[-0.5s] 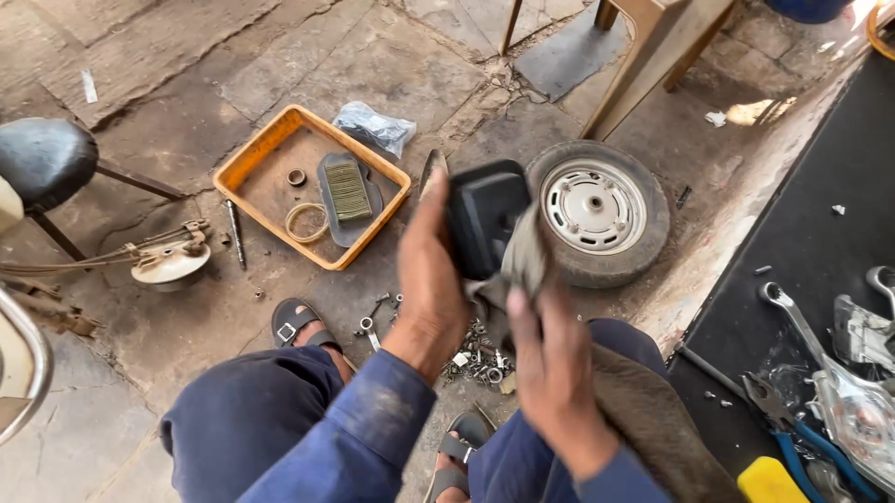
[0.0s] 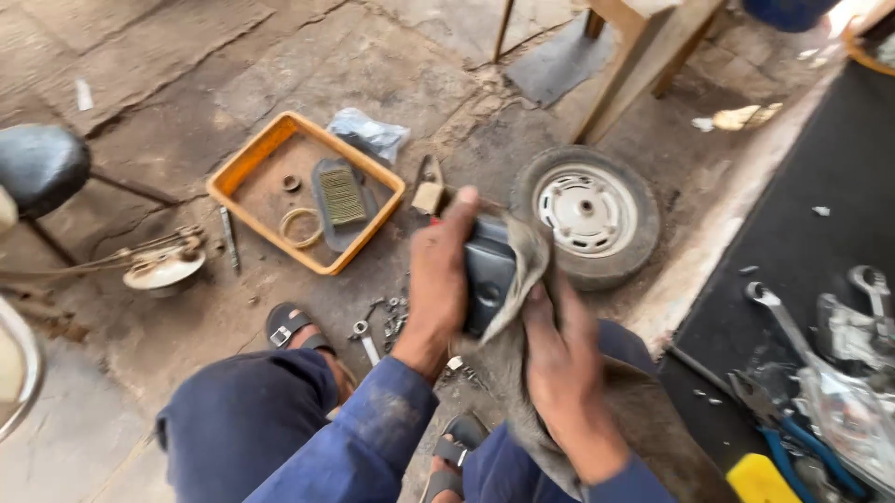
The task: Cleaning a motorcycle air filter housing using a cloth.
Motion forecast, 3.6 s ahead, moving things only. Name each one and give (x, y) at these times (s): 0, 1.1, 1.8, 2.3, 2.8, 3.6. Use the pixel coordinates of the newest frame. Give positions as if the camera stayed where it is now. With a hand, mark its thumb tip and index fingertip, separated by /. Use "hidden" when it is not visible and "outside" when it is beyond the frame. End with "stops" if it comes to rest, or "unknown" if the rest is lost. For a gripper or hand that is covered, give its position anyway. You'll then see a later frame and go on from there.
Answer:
black plastic air filter housing: (489, 277) (530, 273) (545, 318) (536, 344) (539, 338) (531, 296)
grey cleaning cloth: (512, 328) (536, 363) (575, 383) (574, 415) (586, 400) (629, 359)
left hand: (469, 205)/(485, 250) (486, 207)/(552, 244) (560, 246)/(588, 276) (584, 267)/(561, 289) (576, 257)/(557, 294) (516, 211)/(561, 231)
right hand: (541, 271)/(527, 249) (565, 338)/(554, 298) (584, 327)/(584, 302) (557, 342)/(565, 311) (544, 342)/(563, 315) (650, 304)/(639, 307)

